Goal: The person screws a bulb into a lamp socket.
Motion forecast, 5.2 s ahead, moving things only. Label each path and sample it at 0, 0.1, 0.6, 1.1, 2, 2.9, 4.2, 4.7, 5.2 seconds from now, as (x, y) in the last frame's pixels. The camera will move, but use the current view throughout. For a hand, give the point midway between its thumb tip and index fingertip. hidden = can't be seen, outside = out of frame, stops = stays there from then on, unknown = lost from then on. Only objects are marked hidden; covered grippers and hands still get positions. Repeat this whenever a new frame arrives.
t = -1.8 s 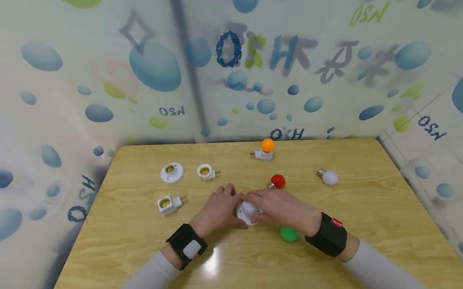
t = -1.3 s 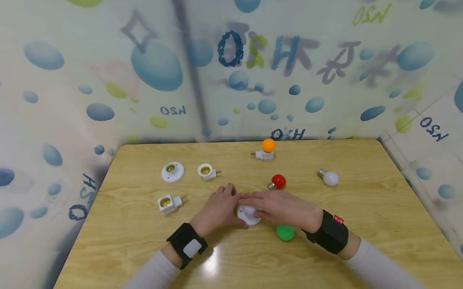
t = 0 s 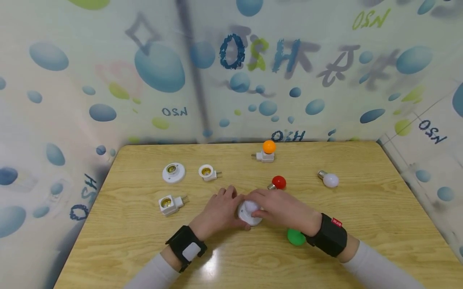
white light bulb: (251, 207) (253, 202) (255, 198) (256, 197) (250, 207) stops
right hand: (245, 209) (247, 205) (250, 200) (249, 202) (243, 210) stops

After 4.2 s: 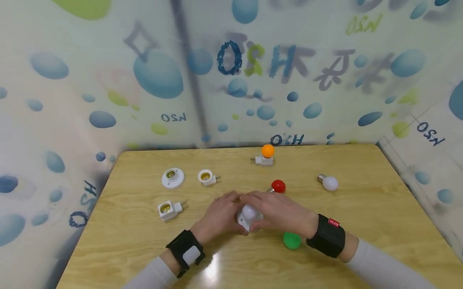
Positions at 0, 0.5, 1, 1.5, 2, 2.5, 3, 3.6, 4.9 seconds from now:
white light bulb: (249, 212) (249, 213) (248, 214) (250, 213) (251, 212) (249, 210) (250, 210) (249, 212) (258, 202)
round white lamp socket base: (247, 220) (248, 221) (248, 221) (249, 221) (251, 219) (249, 218) (248, 218) (249, 218) (255, 210)
left hand: (244, 219) (244, 220) (244, 220) (245, 218) (246, 216) (245, 217) (245, 214) (246, 217) (232, 200)
right hand: (242, 216) (244, 216) (244, 217) (244, 216) (247, 214) (244, 214) (242, 213) (242, 214) (251, 206)

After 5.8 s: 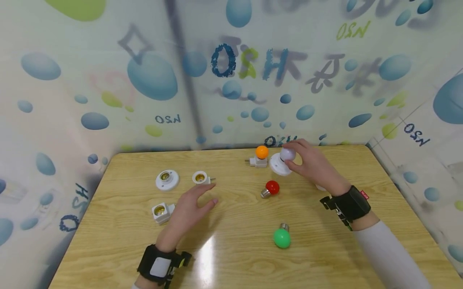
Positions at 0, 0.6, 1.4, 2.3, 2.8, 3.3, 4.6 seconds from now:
round plug-in lamp socket: (201, 178) (201, 178) (201, 178) (201, 178) (201, 178) (201, 179) (228, 207)
left hand: (212, 193) (208, 192) (202, 192) (195, 175) (199, 176) (201, 180) (228, 209)
right hand: (281, 156) (279, 153) (279, 154) (283, 164) (281, 172) (281, 174) (278, 180)

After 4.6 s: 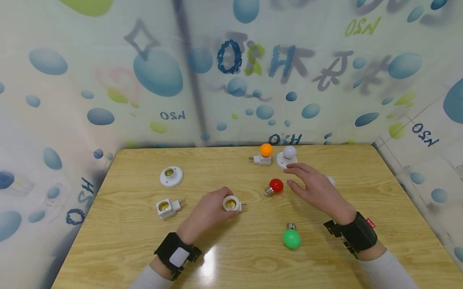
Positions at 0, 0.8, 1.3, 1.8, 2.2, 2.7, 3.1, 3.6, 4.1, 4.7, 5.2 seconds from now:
round plug-in lamp socket: (231, 205) (236, 208) (236, 209) (236, 209) (236, 209) (236, 209) (236, 209) (236, 209) (237, 207) (242, 209) (242, 210)
red light bulb: (275, 186) (275, 186) (275, 186) (275, 187) (274, 187) (276, 185) (273, 185) (266, 190) (258, 194) (250, 201) (246, 205)
left hand: (232, 206) (236, 206) (222, 201) (216, 198) (215, 198) (218, 201) (229, 205) (231, 211) (234, 212) (240, 213) (241, 211)
right hand: (282, 179) (280, 181) (275, 184) (269, 186) (269, 187) (271, 187) (269, 187) (261, 192) (252, 197) (245, 205) (239, 209)

